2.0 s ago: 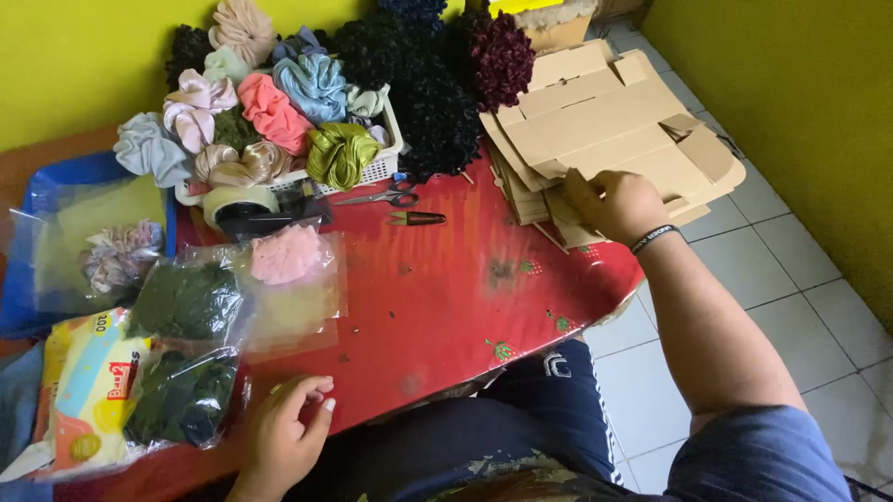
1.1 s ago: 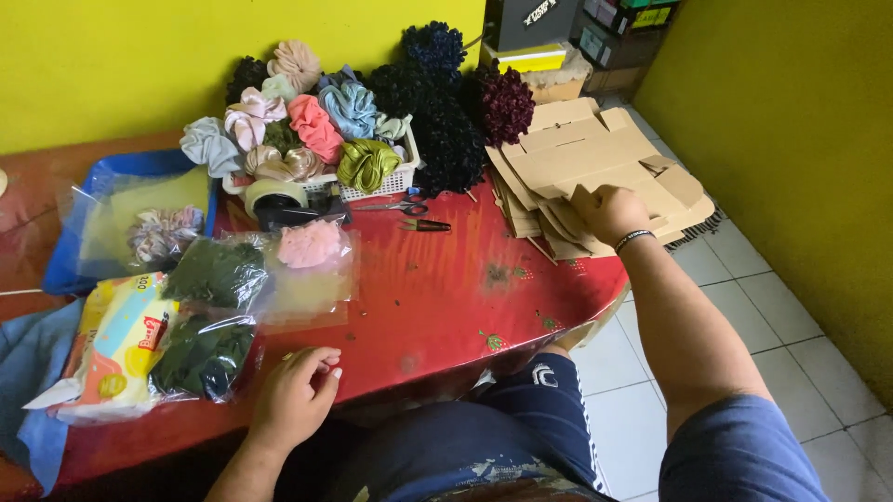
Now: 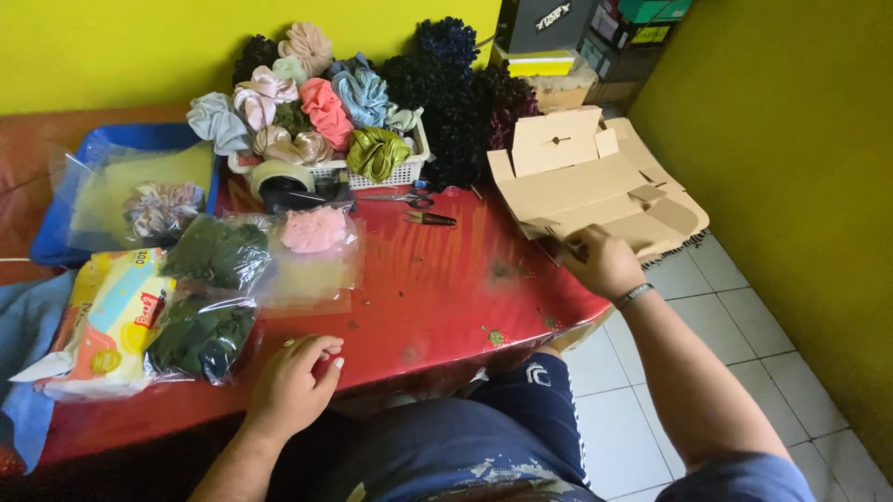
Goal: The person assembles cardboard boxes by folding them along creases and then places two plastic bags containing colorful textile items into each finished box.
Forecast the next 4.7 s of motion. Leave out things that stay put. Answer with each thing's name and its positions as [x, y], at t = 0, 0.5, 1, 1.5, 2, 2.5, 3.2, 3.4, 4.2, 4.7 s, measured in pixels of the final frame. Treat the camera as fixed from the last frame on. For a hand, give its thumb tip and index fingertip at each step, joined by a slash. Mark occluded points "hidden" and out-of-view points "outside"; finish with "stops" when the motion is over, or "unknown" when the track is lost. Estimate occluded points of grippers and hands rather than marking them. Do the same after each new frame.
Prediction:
brown die-cut cardboard box: [586, 188] [594, 186] [661, 100] [425, 330] [413, 328] [440, 304] [427, 312] [420, 313] [427, 306] [443, 306]
small black thread snips: [431, 219] [431, 219] [431, 219] [431, 219] [431, 219] [423, 217] [414, 216] [417, 209] [468, 192] [468, 192]
left hand: [337, 361]/[338, 347] [337, 361]/[338, 346] [336, 359]/[338, 344] [287, 336]/[279, 304] [310, 346]/[305, 325] [373, 378]/[381, 351] [381, 319]/[381, 287] [378, 317]/[377, 287] [366, 308]/[368, 277] [407, 283]/[398, 244]
right hand: [561, 256]/[569, 244] [596, 258]/[596, 252] [760, 145]/[751, 140] [440, 458]/[414, 420] [467, 367]/[449, 331] [489, 300]/[487, 261] [425, 223]/[421, 215] [422, 221]/[421, 213] [471, 321]/[470, 271] [482, 317]/[477, 270]

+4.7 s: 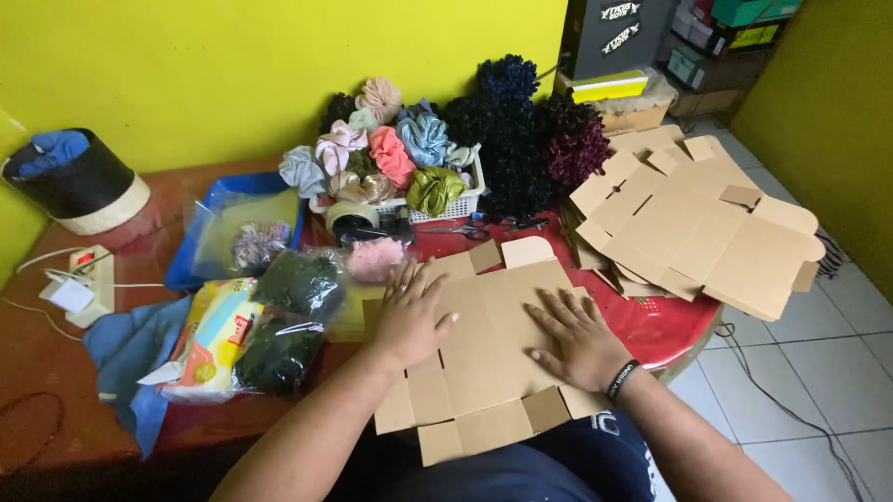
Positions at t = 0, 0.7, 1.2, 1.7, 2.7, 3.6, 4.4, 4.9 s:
left hand: [452, 317]/[445, 278] [464, 320]/[453, 275] [450, 358]/[436, 315] [446, 352]/[435, 305] [442, 347]/[425, 297] [440, 352]/[429, 312] [442, 366]/[424, 317] [431, 367]/[412, 321]
right hand: [529, 355]/[525, 306] [518, 357]/[523, 305] [488, 331]/[493, 284] [495, 346]/[500, 290] [523, 318]/[538, 264] [467, 302]/[469, 262] [493, 326]/[492, 277] [489, 335]/[484, 302]

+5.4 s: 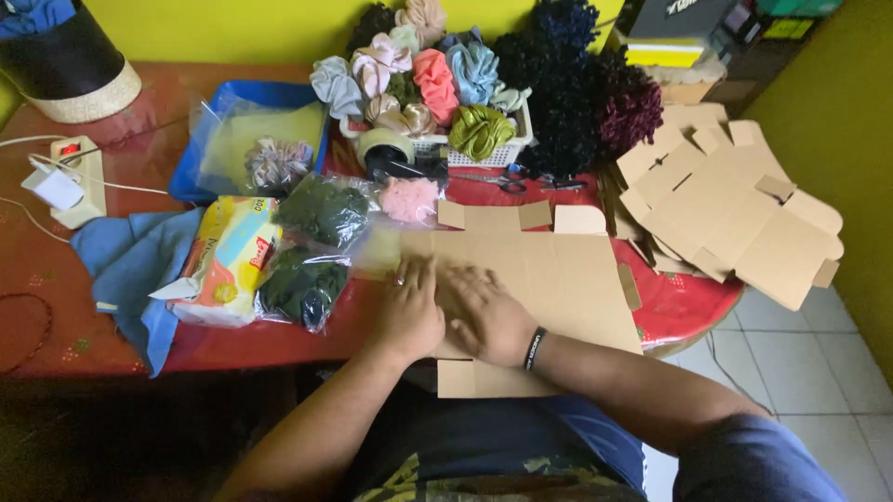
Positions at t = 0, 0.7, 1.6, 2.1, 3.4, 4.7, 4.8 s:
left hand: [431, 310]/[434, 257] [445, 303]/[445, 272] [520, 249]/[500, 222] [520, 258]/[505, 222] [431, 254]/[401, 233] [491, 281]/[477, 238] [488, 282]/[477, 239]
right hand: [451, 324]/[447, 274] [504, 230]/[499, 198] [517, 260]/[518, 200] [556, 247]/[574, 212] [622, 251]/[632, 224] [529, 242]/[542, 203] [560, 262]/[578, 223]

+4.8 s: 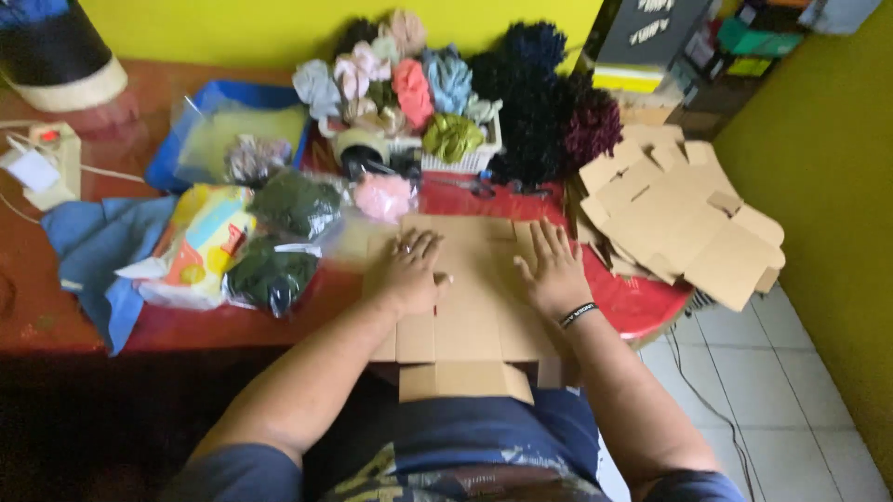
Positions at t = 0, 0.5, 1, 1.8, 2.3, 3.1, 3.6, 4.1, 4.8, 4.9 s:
brown die-cut cardboard box: [472, 300] [467, 299] [476, 297] [477, 294] [518, 344] [481, 305] [481, 305] [479, 305] [471, 283] [468, 282]
left hand: [448, 278]/[440, 239] [431, 279]/[418, 234] [425, 301]/[416, 260] [387, 392]/[395, 379] [411, 409]/[410, 365] [371, 303]/[374, 285] [372, 306]/[378, 282] [399, 248]/[376, 223] [406, 231]/[409, 209] [407, 232]/[404, 213]
right hand: [516, 261]/[534, 225] [514, 283]/[530, 246] [454, 314]/[465, 267] [543, 367]/[536, 326] [677, 302]/[669, 289] [603, 337]/[575, 320] [546, 381]/[541, 372] [558, 286]/[570, 263] [540, 225]/[527, 224] [537, 213]/[525, 217]

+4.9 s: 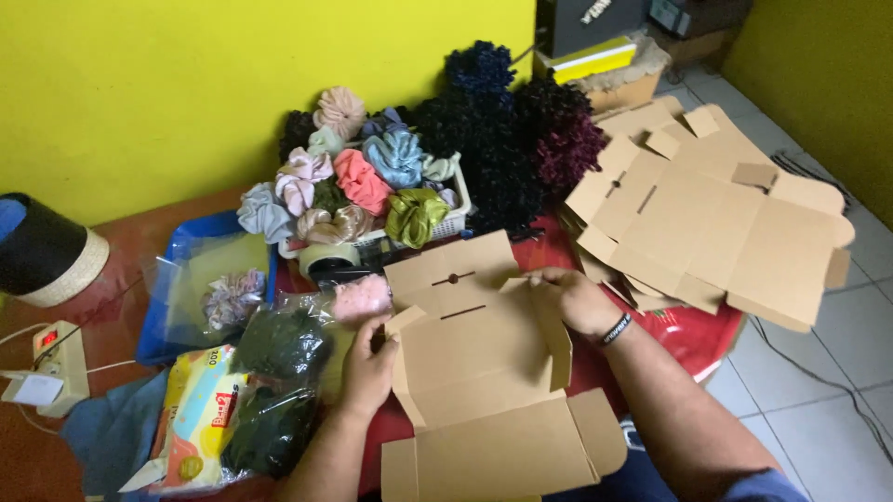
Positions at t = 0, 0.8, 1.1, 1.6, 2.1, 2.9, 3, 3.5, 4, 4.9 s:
brown die-cut cardboard box: [481, 374] [475, 391] [490, 417] [500, 450] [476, 472] [475, 412] stops
clear bag with dark green scrunchie: [286, 342] [286, 342] [286, 342] [286, 342] [286, 342] [286, 342] [286, 342] [292, 344] [301, 341] [376, 414]
left hand: [398, 343]/[391, 319] [378, 333]/[389, 322] [395, 343]/[398, 334] [456, 372]/[454, 355] [442, 332]/[429, 293] [411, 447]/[402, 390] [392, 428]/[383, 382] [268, 355]/[227, 336] [285, 357]/[261, 325] [369, 483]/[327, 390]
right hand: [534, 279]/[523, 284] [521, 292]/[509, 281] [512, 293]/[501, 295] [482, 359]/[479, 343] [469, 343]/[456, 298] [555, 306]/[548, 293] [561, 303]/[551, 290] [563, 311]/[556, 293] [560, 312]/[554, 297] [494, 455]/[481, 388]

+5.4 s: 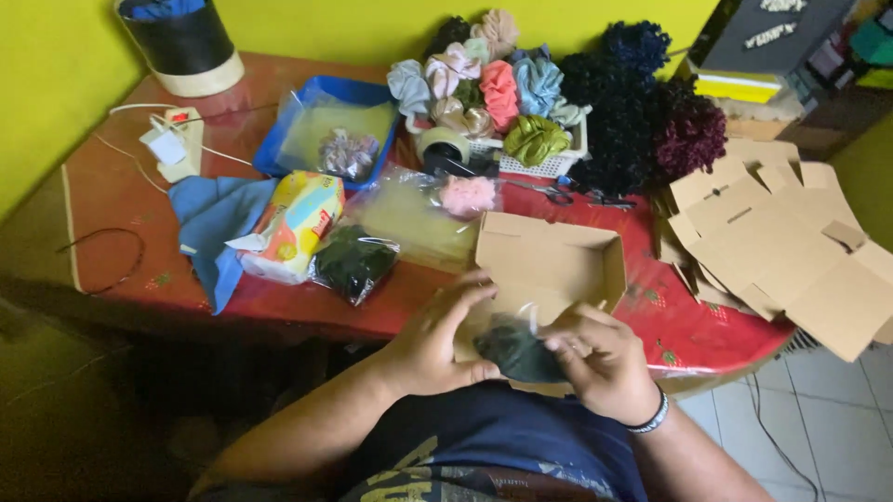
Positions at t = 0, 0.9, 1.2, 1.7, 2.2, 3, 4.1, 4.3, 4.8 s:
clear bag with dark green scrunchie: [516, 346] [540, 407] [541, 432] [535, 449] [525, 329] [530, 246] [537, 408] [521, 415] [519, 434]
left hand: [500, 370]/[492, 290] [525, 362]/[547, 358] [509, 390]/[514, 325] [517, 474]/[523, 392] [518, 349]/[514, 295] [519, 273]/[519, 198] [529, 410]/[547, 386] [504, 398]/[498, 419] [504, 385]/[515, 317]
right hand: [549, 340]/[538, 336] [588, 343]/[583, 324] [581, 381]/[570, 382] [574, 498]/[555, 409] [551, 373]/[560, 293] [535, 260]/[549, 218] [597, 384]/[614, 348] [639, 428]/[637, 397] [568, 489]/[542, 415]

